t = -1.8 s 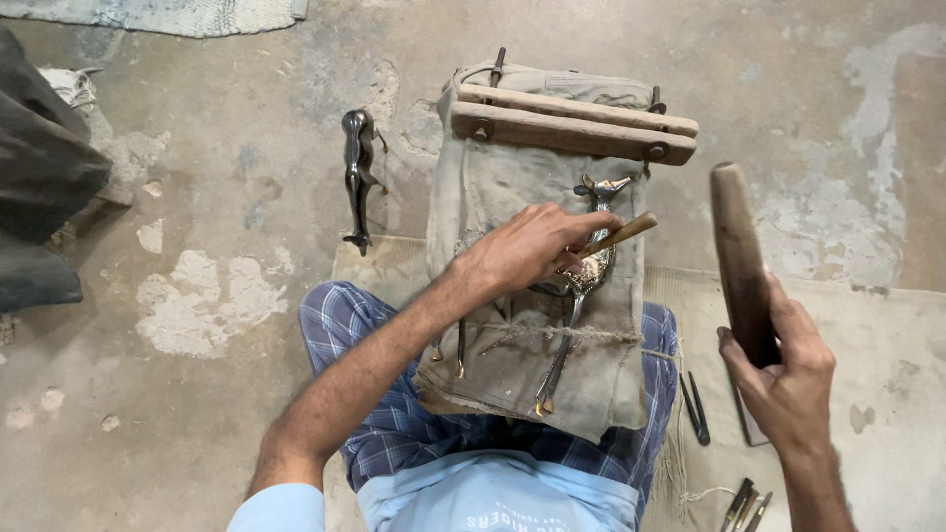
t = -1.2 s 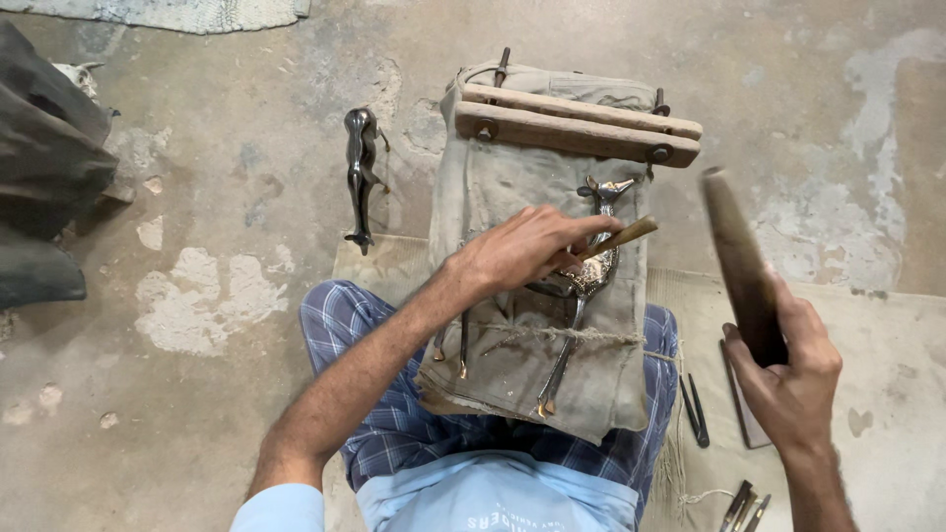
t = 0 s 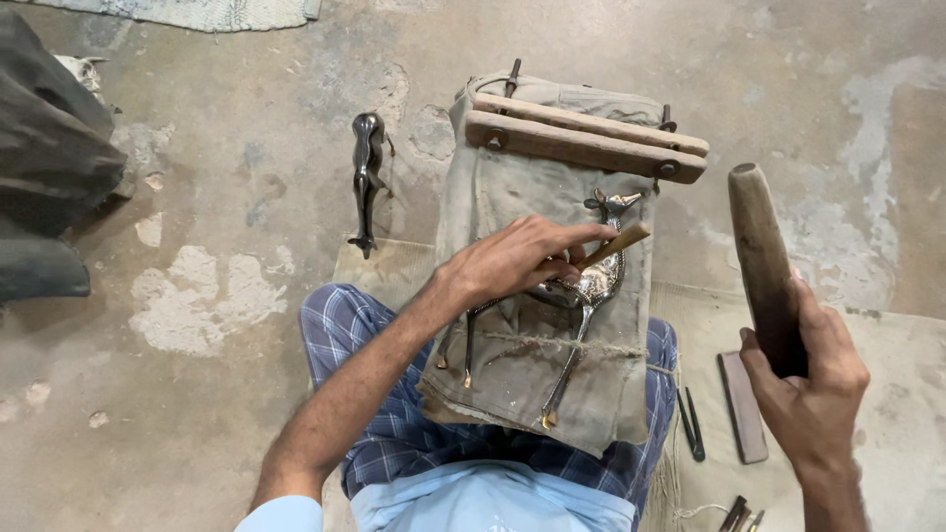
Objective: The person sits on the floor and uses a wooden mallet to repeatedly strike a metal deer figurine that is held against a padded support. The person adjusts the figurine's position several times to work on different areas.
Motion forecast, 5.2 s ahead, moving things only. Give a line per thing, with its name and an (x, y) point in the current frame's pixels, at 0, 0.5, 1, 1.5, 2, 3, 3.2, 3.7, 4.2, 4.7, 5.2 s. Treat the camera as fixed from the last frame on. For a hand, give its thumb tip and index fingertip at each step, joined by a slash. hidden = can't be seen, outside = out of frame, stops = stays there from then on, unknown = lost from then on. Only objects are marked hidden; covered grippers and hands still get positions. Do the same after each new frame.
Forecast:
long wooden mallet: (770, 278) (742, 287) (731, 291) (729, 283) (741, 272) (712, 280) (710, 274) (709, 269) (709, 260) (716, 245) (713, 233)
small brass punch: (612, 247) (608, 246) (603, 241) (600, 240) (596, 242) (593, 234) (594, 229) (592, 229) (588, 220) (583, 220) (567, 216)
left hand: (571, 279)/(618, 229) (572, 277)/(612, 232) (569, 273)/(607, 231) (565, 271)/(604, 228) (564, 271)/(602, 221) (561, 262)/(596, 218) (558, 260)/(588, 217) (553, 241)/(587, 213) (548, 244)/(583, 207) (554, 249)/(579, 203) (547, 255)/(564, 192)
right hand: (748, 338)/(795, 280) (743, 349)/(765, 279) (751, 347)/(753, 281) (749, 333)/(755, 267) (746, 325)/(770, 255) (727, 342)/(731, 263) (714, 334)/(725, 257) (720, 327)/(723, 254) (725, 316)/(722, 241) (729, 299)/(732, 224) (731, 290)/(731, 209)

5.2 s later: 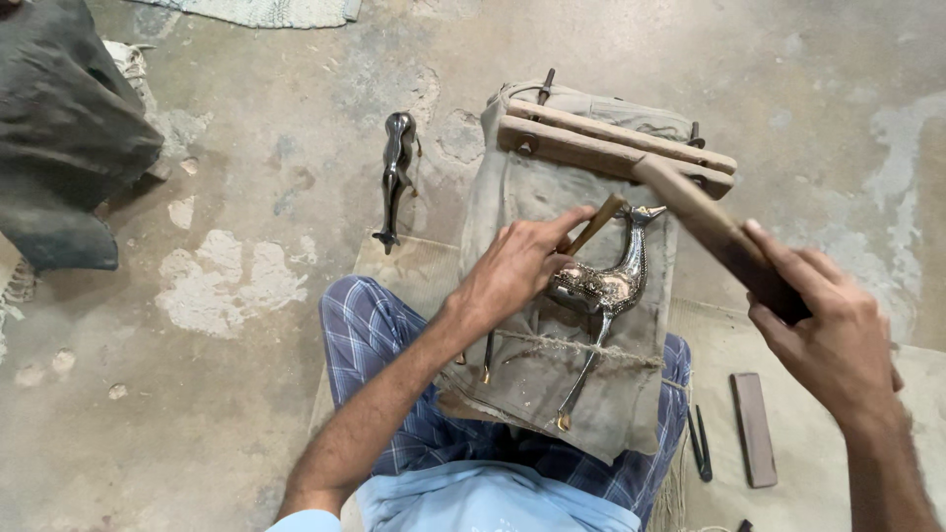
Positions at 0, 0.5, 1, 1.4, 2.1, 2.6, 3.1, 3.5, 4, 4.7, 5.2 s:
long wooden mallet: (736, 251) (737, 234) (715, 223) (729, 197) (712, 184) (696, 213) (692, 207) (688, 210) (686, 198) (728, 227) (772, 286)
small brass punch: (594, 225) (577, 225) (571, 222) (564, 221) (560, 221) (558, 223) (553, 223) (550, 223) (547, 220) (535, 205) (563, 213)
left hand: (572, 261)/(594, 201) (564, 263)/(575, 207) (560, 264)/(567, 208) (555, 262)/(560, 206) (554, 264)/(558, 205) (553, 265)/(554, 209) (551, 265)/(550, 209) (549, 265)/(546, 212) (548, 263)/(542, 207) (538, 237)/(534, 190) (554, 256)/(565, 202)
right hand: (750, 309)/(756, 229) (759, 294)/(750, 202) (774, 277)/(737, 205) (763, 263)/(756, 172) (754, 253)/(737, 164) (758, 262)/(709, 185) (749, 256)/(702, 181) (746, 266)/(707, 193) (750, 255)/(718, 185) (732, 297)/(756, 210) (693, 351)/(710, 326)

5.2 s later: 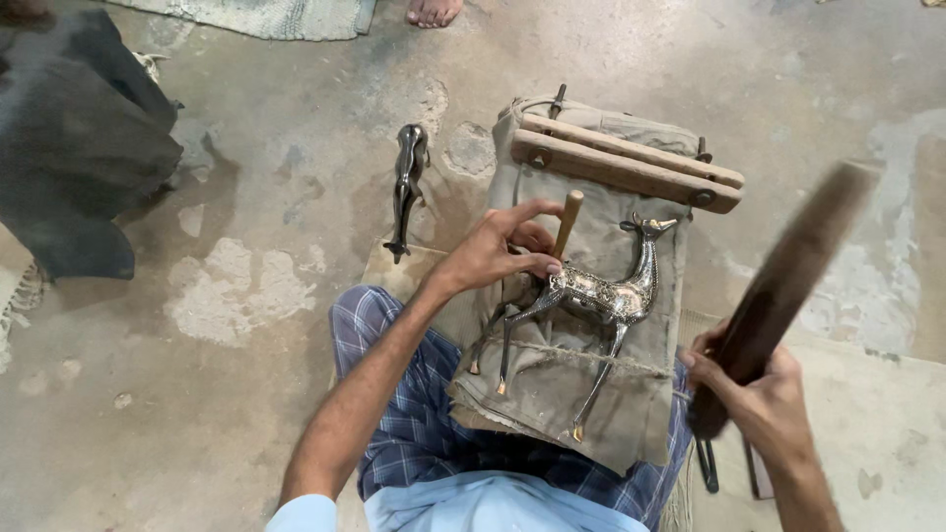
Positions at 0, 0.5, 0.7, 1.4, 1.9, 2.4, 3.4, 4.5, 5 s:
long wooden mallet: (773, 300) (725, 231) (710, 235) (722, 230) (728, 209) (727, 225) (730, 245) (713, 283) (713, 282)
small brass punch: (566, 225) (569, 235) (561, 237) (571, 240) (570, 240) (572, 243) (579, 250) (581, 259) (584, 264)
left hand: (558, 268)/(568, 214) (554, 273)/(573, 220) (552, 271)/(569, 222) (554, 274)/(577, 221) (552, 275)/(574, 223) (552, 278)/(576, 224) (554, 284)/(583, 234) (556, 289)/(590, 241) (554, 290)/(591, 245)
right hand: (695, 363)/(711, 339) (752, 290)/(765, 213) (763, 281)/(747, 212) (763, 295)/(740, 213) (758, 285)/(752, 195) (754, 291)/(751, 201) (747, 312)/(754, 232) (745, 333)/(744, 262) (732, 332)/(738, 266)

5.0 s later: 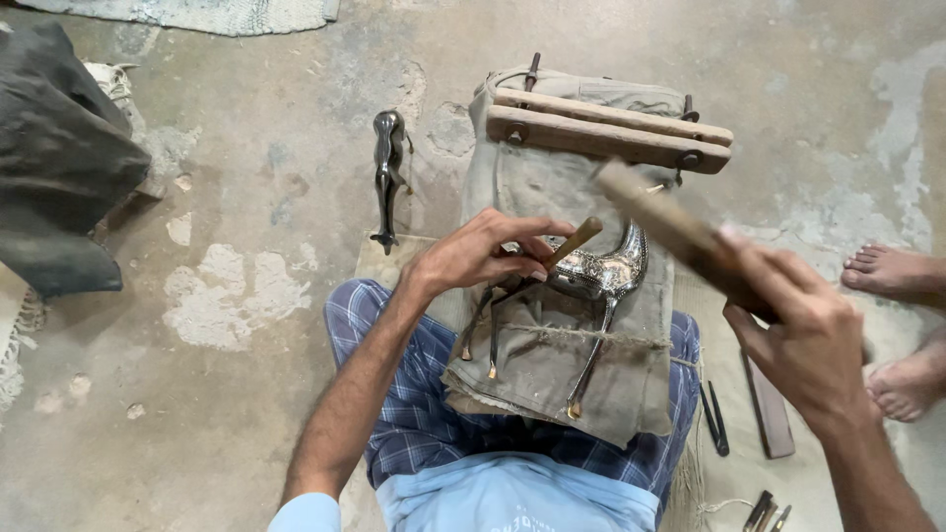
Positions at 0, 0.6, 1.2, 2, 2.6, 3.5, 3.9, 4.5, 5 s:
long wooden mallet: (707, 253) (705, 264) (705, 261) (702, 268) (715, 253) (697, 270) (687, 281) (699, 268) (679, 312)
small brass punch: (571, 245) (572, 242) (572, 244) (568, 247) (569, 250) (566, 256) (562, 258) (556, 256) (450, 207)
left hand: (543, 275)/(577, 225) (542, 278)/(576, 224) (542, 279)/(576, 225) (540, 282)/(574, 227) (540, 284)/(571, 231) (537, 288)/(567, 237) (536, 289)/(569, 235) (530, 291)/(562, 235) (465, 237)/(458, 203)
right hand: (730, 302)/(730, 234) (722, 308)/(729, 237) (723, 312)/(725, 248) (720, 312)/(725, 251) (717, 312)/(734, 245) (715, 321)/(722, 256) (714, 319)/(718, 258) (707, 317)/(726, 253) (645, 363)/(652, 328)

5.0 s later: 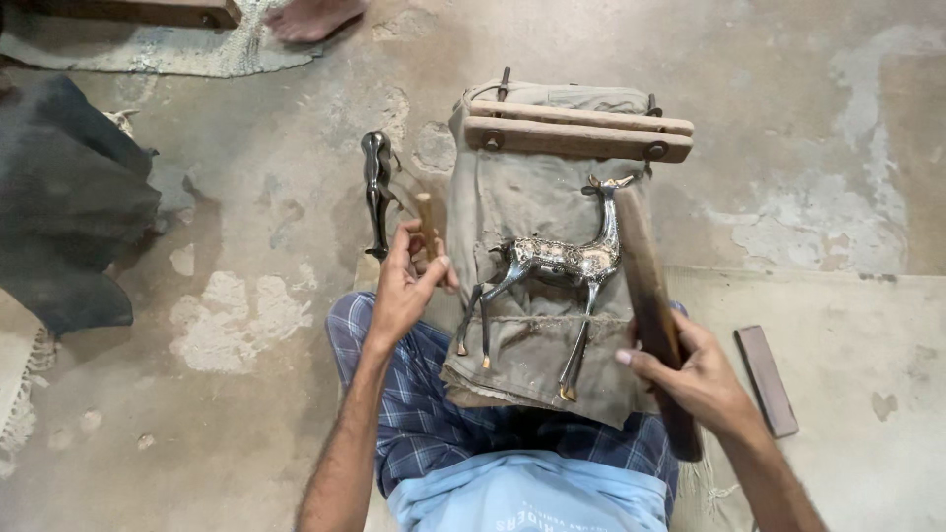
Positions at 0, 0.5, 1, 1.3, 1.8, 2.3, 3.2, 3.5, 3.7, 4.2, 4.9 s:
long wooden mallet: (650, 310) (609, 318) (644, 300) (672, 280) (693, 277) (707, 275) (692, 278) (713, 262) (699, 270) (694, 273) (676, 272)
small brass punch: (429, 229) (497, 222) (477, 260) (464, 275) (509, 263) (548, 274) (554, 287) (550, 282) (551, 283) (548, 280) (544, 287)
ornate metal deer figurine: (562, 259) (571, 258) (560, 278) (559, 289) stops
left hand: (445, 255)/(436, 225) (514, 229)/(501, 243) (508, 290)/(504, 289) (476, 286)/(476, 290) (519, 294)/(506, 232) (547, 312)/(545, 250) (542, 312)/(549, 263) (540, 311)/(544, 263) (540, 314)/(549, 265) (537, 314)/(544, 265) (536, 316)/(541, 268)
right hand: (623, 361)/(628, 328) (571, 370)/(581, 321) (648, 378)/(637, 309) (671, 336)/(667, 273) (714, 346)/(723, 273) (737, 341)/(737, 259) (757, 316)/(724, 250) (756, 326)/(735, 245) (745, 333)/(729, 248) (760, 318)/(713, 248) (760, 310)/(700, 245)

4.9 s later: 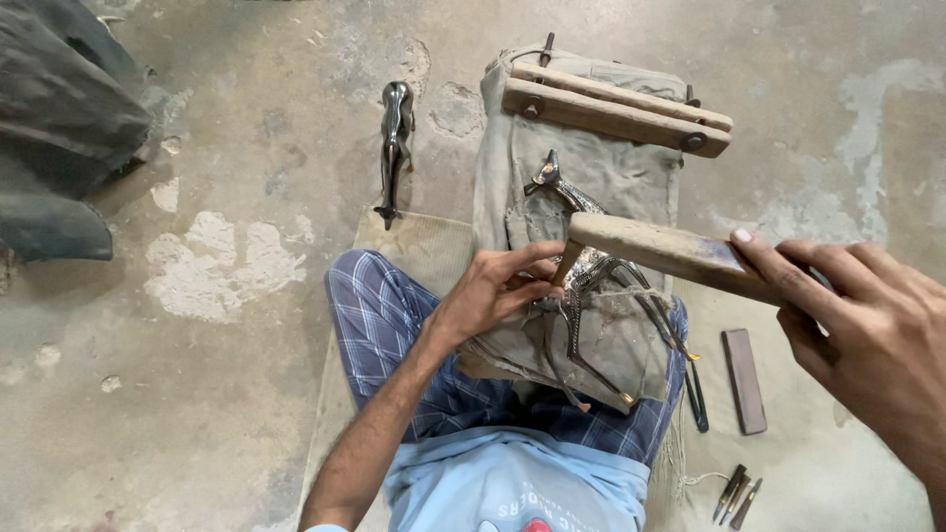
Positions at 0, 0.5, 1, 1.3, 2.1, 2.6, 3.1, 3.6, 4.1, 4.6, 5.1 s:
long wooden mallet: (709, 263) (709, 259) (723, 231) (716, 237) (691, 242) (702, 200) (670, 218) (685, 232) (751, 252) (755, 262) (751, 268)
small brass punch: (566, 263) (559, 263) (557, 264) (559, 267) (553, 270) (544, 267) (540, 261) (540, 260) (592, 261) stops
left hand: (553, 291)/(568, 243) (551, 295)/(562, 245) (550, 298)/(561, 247) (549, 299)/(561, 250) (546, 301)/(556, 253) (545, 303)/(554, 254) (543, 299)/(549, 250) (542, 292)/(546, 241) (582, 299)/(597, 243) stops
right hand: (784, 308)/(743, 239) (785, 299)/(739, 224) (778, 280)/(736, 202) (789, 279)/(747, 195) (788, 260)/(716, 195) (779, 250)/(727, 159) (753, 242)/(680, 175) (772, 258)/(713, 183) (798, 307)/(791, 222) (821, 309)/(791, 227) (818, 322)/(786, 239)

